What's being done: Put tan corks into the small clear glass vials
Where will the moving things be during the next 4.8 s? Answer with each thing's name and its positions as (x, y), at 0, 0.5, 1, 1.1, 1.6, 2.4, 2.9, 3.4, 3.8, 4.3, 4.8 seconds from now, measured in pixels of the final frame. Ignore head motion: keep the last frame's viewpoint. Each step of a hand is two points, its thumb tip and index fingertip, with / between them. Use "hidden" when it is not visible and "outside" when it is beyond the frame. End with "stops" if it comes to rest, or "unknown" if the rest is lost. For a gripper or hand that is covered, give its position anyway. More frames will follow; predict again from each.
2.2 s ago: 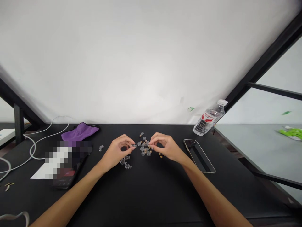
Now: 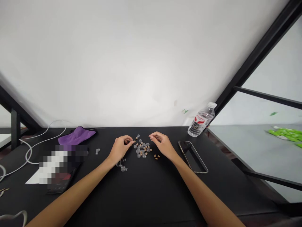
small clear glass vial: (124, 160) (124, 160) (123, 160) (122, 159) (127, 153) (133, 149) (135, 150) (134, 150) (134, 150) (137, 145) (144, 142)
small tan cork: hidden (157, 156) (157, 156) (157, 156) (159, 157) (140, 148) (139, 150) (137, 150) (137, 150) (141, 145) (147, 141)
left hand: (134, 141)/(133, 141) (131, 141)/(133, 139) (125, 157)/(125, 156) (124, 160)/(124, 158) (128, 154)/(126, 153) (133, 151)/(135, 148) (133, 151)/(138, 147) (132, 151)/(134, 149) (133, 151)/(133, 152) (132, 151)/(134, 142) (125, 176)/(126, 165)
right hand: (150, 136)/(149, 137) (151, 137)/(150, 139) (154, 155)/(157, 155) (154, 156)/(157, 156) (157, 157)/(159, 157) (140, 149)/(139, 148) (138, 152)/(138, 150) (138, 151)/(137, 150) (137, 149)/(137, 151) (141, 144)/(141, 145) (147, 140)/(147, 142)

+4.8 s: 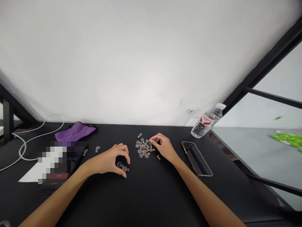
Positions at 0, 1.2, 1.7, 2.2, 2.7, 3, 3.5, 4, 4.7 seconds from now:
small clear glass vial: (120, 165) (132, 152) (132, 152) (133, 151) (138, 154) (137, 155) (138, 156) (138, 156) (150, 139)
small tan cork: (158, 156) (158, 155) (156, 150) (147, 147) (140, 153) (139, 154) (140, 155) (140, 154) (153, 138)
left hand: (128, 177)/(129, 166) (134, 154)/(131, 153) (135, 153)/(132, 152) (137, 154)/(133, 152) (139, 157)/(137, 153) (139, 158)/(137, 155) (140, 159)/(134, 159) (140, 159)/(134, 160) (124, 172)/(123, 161)
right hand: (150, 140)/(150, 141) (159, 154)/(160, 155) (156, 150)/(158, 151) (146, 148)/(146, 147) (141, 156)/(142, 154) (140, 157)/(140, 156) (140, 156)/(141, 156) (139, 155)/(141, 156) (153, 138)/(155, 139)

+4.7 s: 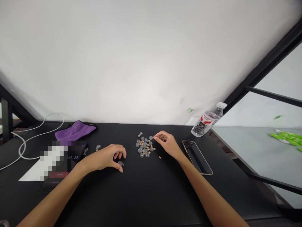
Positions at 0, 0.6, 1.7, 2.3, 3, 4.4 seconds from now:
small clear glass vial: (121, 163) (130, 157) (132, 149) (133, 152) (139, 153) (140, 156)
small tan cork: (160, 157) (160, 157) (160, 156) (159, 157) (142, 152) (142, 155)
left hand: (125, 171)/(124, 160) (133, 158)/(132, 158) (132, 150)/(134, 149) (137, 153)/(135, 151) (139, 156)/(139, 153) (139, 160)/(141, 160)
right hand: (154, 137)/(155, 138) (152, 140)/(151, 141) (160, 157)/(163, 155) (158, 159)/(160, 157) (142, 155)/(141, 151) (141, 156)/(141, 154)

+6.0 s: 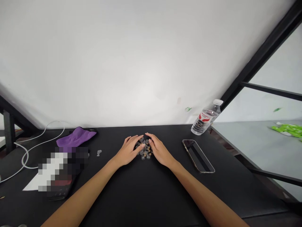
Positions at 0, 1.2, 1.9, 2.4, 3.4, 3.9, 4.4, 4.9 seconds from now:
pile of corked glass vials: (144, 148) (141, 151) (138, 156) stops
left hand: (143, 145)/(144, 137) (138, 141)/(141, 137) (146, 171)/(139, 137) (144, 170)/(139, 138) (143, 170)/(138, 140) (143, 166)/(138, 140) (142, 160)/(139, 142) (134, 148)/(140, 141)
right hand: (149, 139)/(145, 134) (144, 142)/(138, 137) (142, 143)/(138, 139) (144, 142)/(140, 139) (146, 142)/(143, 144) (144, 142)/(143, 145) (146, 140)/(144, 144) (147, 139)/(145, 144)

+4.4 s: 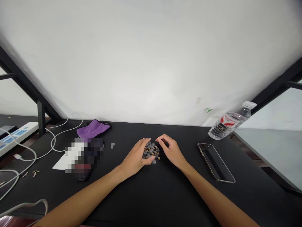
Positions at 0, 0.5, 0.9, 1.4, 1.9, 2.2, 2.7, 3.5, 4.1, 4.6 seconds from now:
pile of corked glass vials: (151, 152) (152, 153) (151, 152) (150, 154) (149, 153) (149, 154) (149, 153) (145, 154) (145, 156) (148, 156)
left hand: (154, 158)/(151, 140) (147, 146)/(152, 138) (144, 142)/(148, 134) (152, 172)/(152, 138) (151, 168)/(150, 138) (150, 168)/(150, 138) (151, 168)/(150, 139) (147, 163)/(149, 140) (146, 166)/(150, 146) (152, 168)/(156, 164)
right hand: (159, 139)/(157, 143) (160, 138)/(157, 143) (157, 141)/(153, 143) (160, 144)/(155, 143) (157, 164)/(151, 141) (158, 160)/(153, 137) (158, 148)/(154, 133) (147, 146)/(148, 135) (158, 138)/(155, 136) (160, 136)/(158, 138)

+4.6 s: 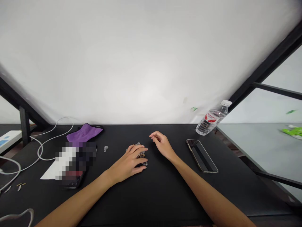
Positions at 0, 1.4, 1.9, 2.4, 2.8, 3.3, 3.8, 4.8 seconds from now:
pile of corked glass vials: (142, 155) (138, 153) (139, 153) (140, 156) (139, 155) (137, 151) stops
corked clear glass vial: hidden (142, 144) (142, 142) (150, 136) (149, 136) (147, 141) (144, 148) (144, 148)
left hand: (145, 167)/(149, 162) (138, 148)/(141, 142) (141, 146)/(144, 140) (147, 161)/(150, 150) (144, 158)/(148, 152) (142, 150)/(143, 147) (143, 150)/(145, 148) (143, 150)/(145, 149)
right hand: (152, 135)/(150, 137) (145, 143)/(143, 148) (145, 142)/(143, 146) (151, 134)/(154, 141) (151, 134)/(154, 141) (150, 137)/(153, 145) (146, 145)/(150, 152) (147, 144)/(151, 152)

